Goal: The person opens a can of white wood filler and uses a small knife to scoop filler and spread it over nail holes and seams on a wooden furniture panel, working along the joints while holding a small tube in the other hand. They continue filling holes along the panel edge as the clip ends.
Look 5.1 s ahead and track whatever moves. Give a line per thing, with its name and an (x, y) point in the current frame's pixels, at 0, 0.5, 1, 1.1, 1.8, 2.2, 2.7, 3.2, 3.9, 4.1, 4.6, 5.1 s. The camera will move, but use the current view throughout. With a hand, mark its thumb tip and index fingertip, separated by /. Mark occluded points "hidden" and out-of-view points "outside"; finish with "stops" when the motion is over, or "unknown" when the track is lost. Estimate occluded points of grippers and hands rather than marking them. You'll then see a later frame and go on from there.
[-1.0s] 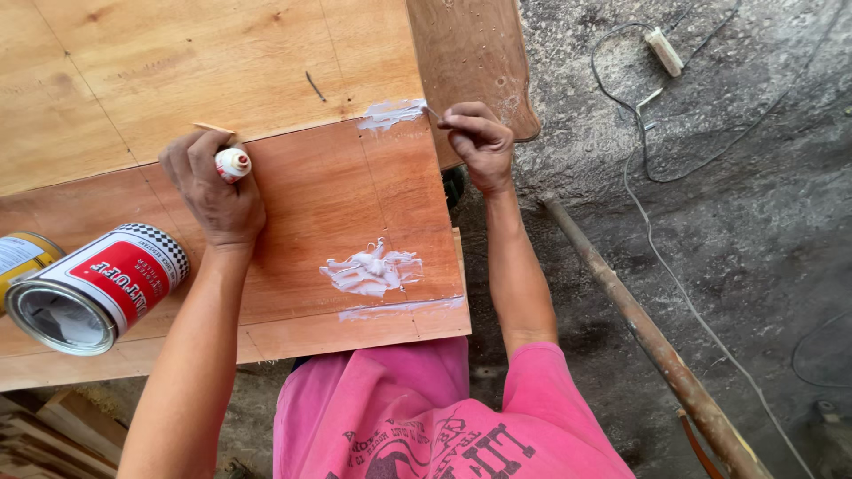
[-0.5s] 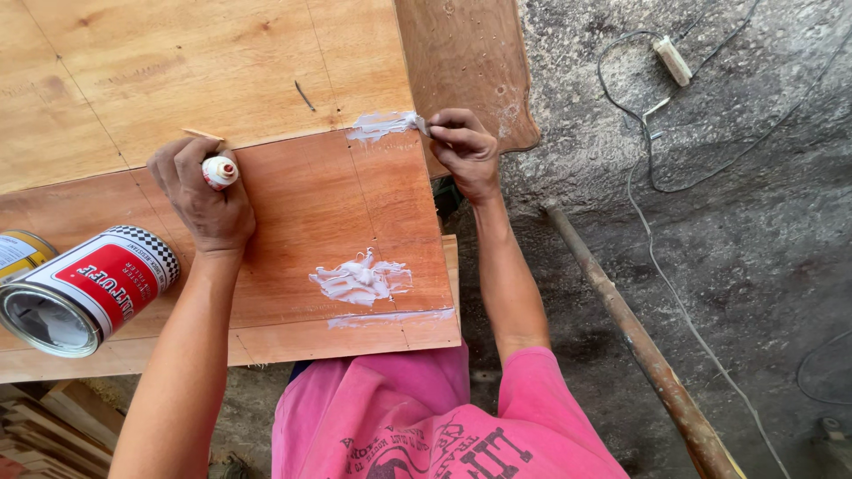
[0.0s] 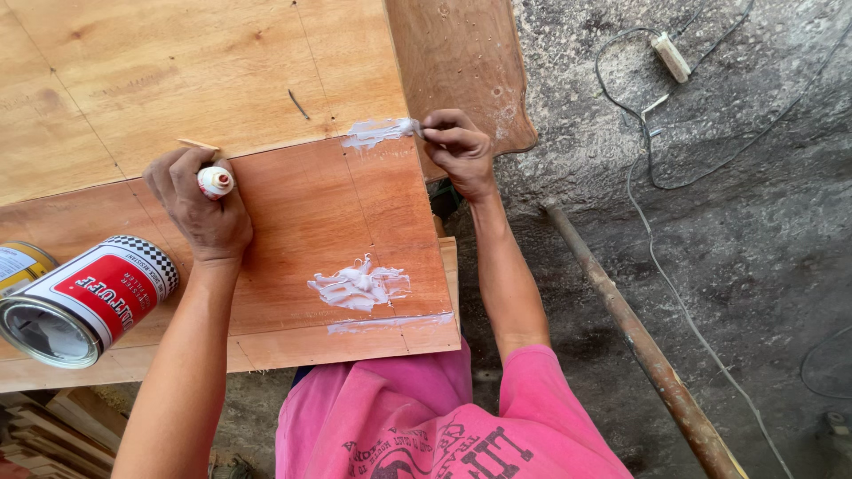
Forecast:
small putty knife with dark handle: (422, 130) (491, 157) (429, 165) (430, 161) (374, 170) (420, 174) (399, 162) (432, 180) (355, 224) (410, 304) (391, 325) (383, 308)
small white and red tube: (214, 182) (225, 176) (241, 168) (243, 169) (252, 169) (256, 167) (260, 166) (257, 168) (256, 160) (252, 156) stops
left hand: (223, 157)/(210, 153) (229, 163)/(213, 149) (242, 167)/(222, 153) (243, 168)/(223, 154) (248, 169)/(228, 153) (252, 168)/(231, 152) (254, 169)/(234, 152) (251, 169)/(230, 154) (249, 164)/(228, 145) (250, 161)/(227, 147) (242, 161)/(226, 136) (249, 156)/(228, 137)
right hand: (427, 145)/(429, 132) (489, 190)/(493, 169) (432, 215)/(438, 186) (430, 212)/(437, 182) (372, 217)/(374, 189) (421, 222)/(423, 190) (406, 210)/(405, 179) (432, 230)/(437, 198) (374, 262)/(369, 236) (416, 335)/(421, 314) (401, 355)/(401, 341) (389, 340)/(384, 324)

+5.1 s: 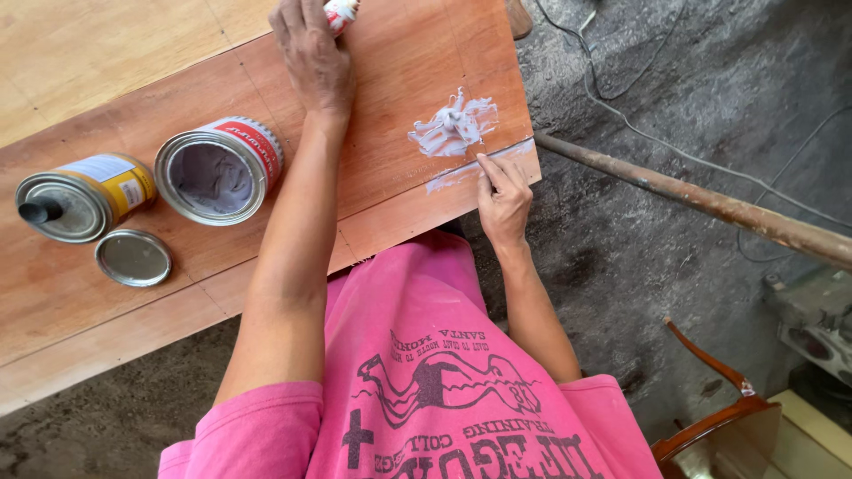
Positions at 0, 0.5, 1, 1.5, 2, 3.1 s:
small putty knife with dark handle: (477, 142) (472, 134) outside outside outside outside
small white and red tube: (339, 13) outside outside outside outside outside
left hand: (329, 24)/outside outside outside outside outside outside
right hand: (485, 175)/(481, 156) (491, 145)/(480, 131) outside outside outside outside

